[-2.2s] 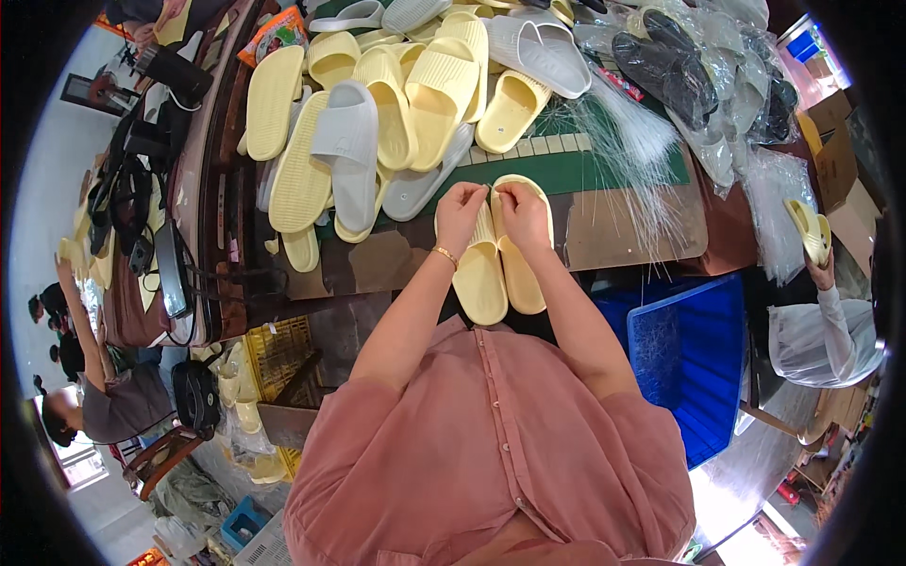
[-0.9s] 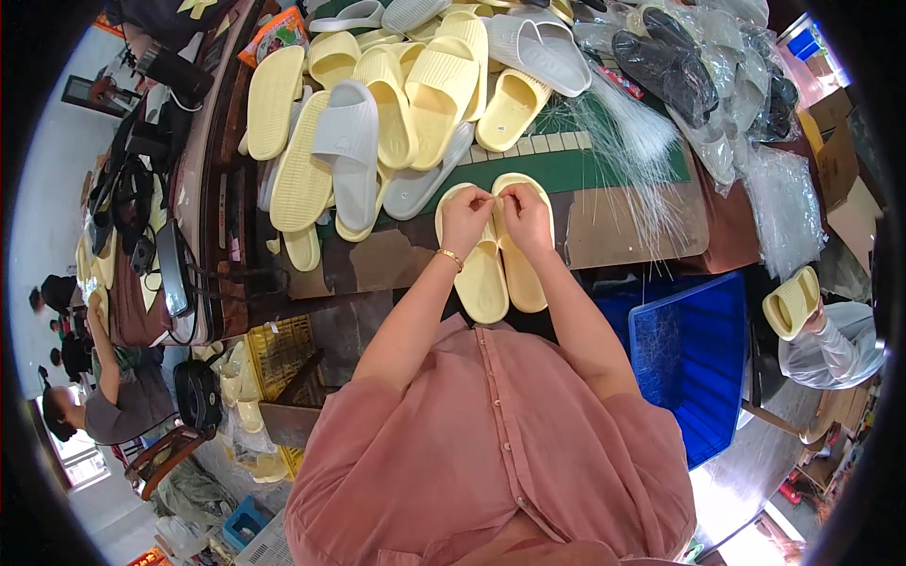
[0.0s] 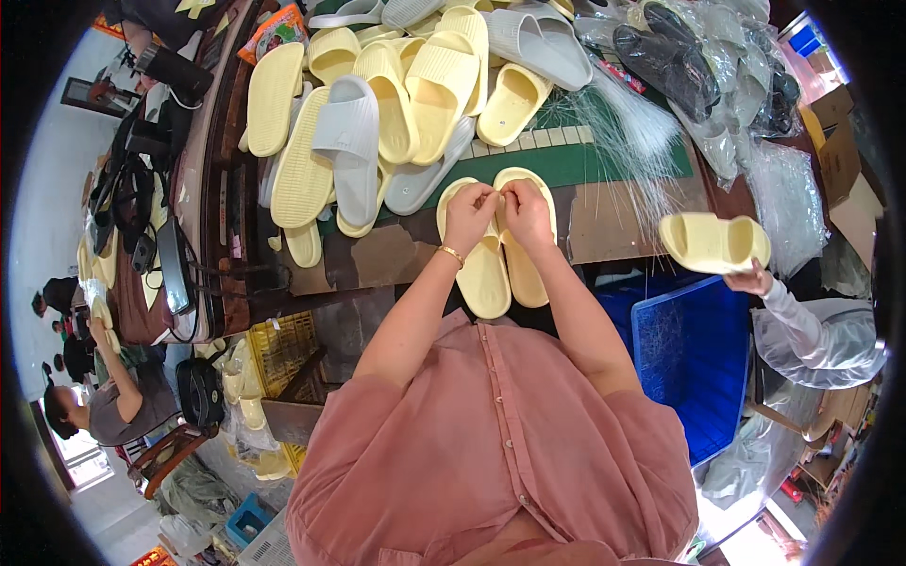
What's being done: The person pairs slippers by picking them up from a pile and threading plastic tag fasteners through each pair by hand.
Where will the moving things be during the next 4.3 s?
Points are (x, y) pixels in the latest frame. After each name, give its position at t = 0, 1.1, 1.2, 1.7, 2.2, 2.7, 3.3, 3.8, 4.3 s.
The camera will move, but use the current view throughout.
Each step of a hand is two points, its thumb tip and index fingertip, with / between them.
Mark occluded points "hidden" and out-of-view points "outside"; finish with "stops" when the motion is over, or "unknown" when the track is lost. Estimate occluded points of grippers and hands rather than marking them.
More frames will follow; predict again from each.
left hand: (494, 195)/(493, 194) (494, 196)/(494, 193) (493, 195)/(493, 193) (494, 194)/(494, 193) (495, 198)/(494, 196) (494, 197)/(494, 194) (497, 195)/(495, 193) (493, 188)/(487, 172) outside/(690, 560)

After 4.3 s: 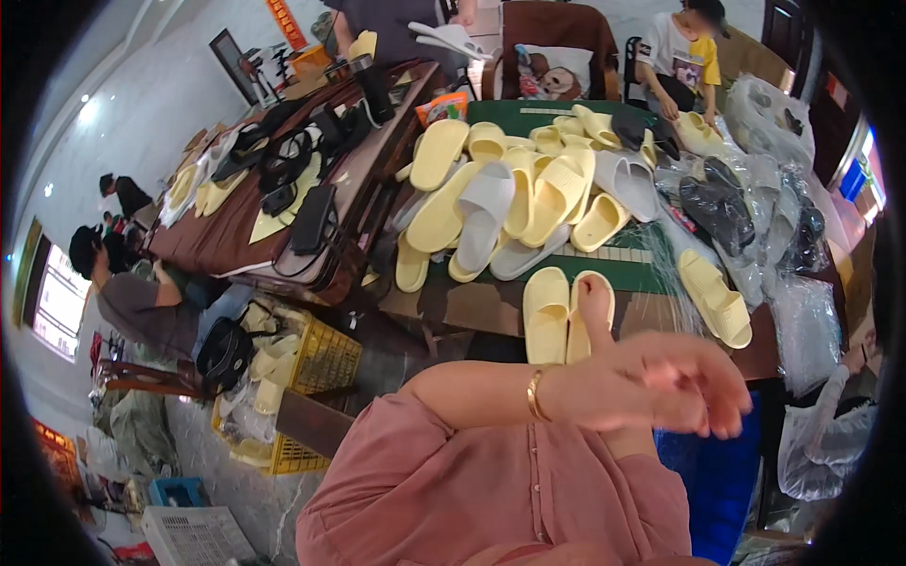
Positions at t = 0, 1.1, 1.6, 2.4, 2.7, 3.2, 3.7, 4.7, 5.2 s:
pale yellow slide slipper: (546, 317) (546, 317) (546, 317) (538, 321) (538, 318) (452, 135) (442, 144) stops
pale yellow slide slipper: (586, 320) (586, 320) (586, 320) (576, 337) (576, 338) (482, 182) (488, 144) stops
pale yellow slide slipper: (704, 283) (704, 283) (704, 283) (704, 283) (704, 283) (704, 283) (704, 287) (556, 302) (550, 310)
pale yellow slide slipper: (726, 314) (726, 314) (726, 314) (726, 314) (726, 314) (726, 314) (729, 318) (613, 312) (617, 329)
left hand: (699, 412)/(736, 393) (730, 368)/(772, 346) (711, 345)/(745, 324) (567, 331)/(551, 333) (570, 323)/(551, 333) (481, 152)/(462, 148) (509, 273)/(506, 256) (524, 297)/(530, 304) (524, 269)/(524, 267)
right hand: (582, 282)/(583, 279) (583, 291)/(583, 289) (582, 293)/(583, 291) (597, 290)/(599, 282) (605, 290)/(607, 282) (627, 317)/(628, 312) (732, 331)/(745, 333) (638, 325)/(637, 327) (644, 316)/(640, 309)

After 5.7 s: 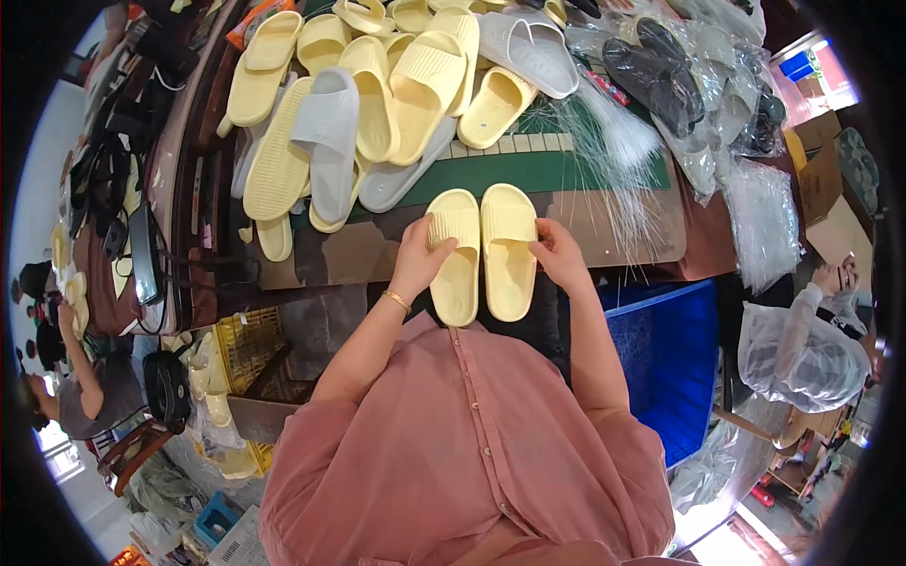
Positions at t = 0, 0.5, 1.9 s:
right hand: (532, 242)/(536, 223) (574, 205)/(583, 203) (624, 269)/(625, 275)

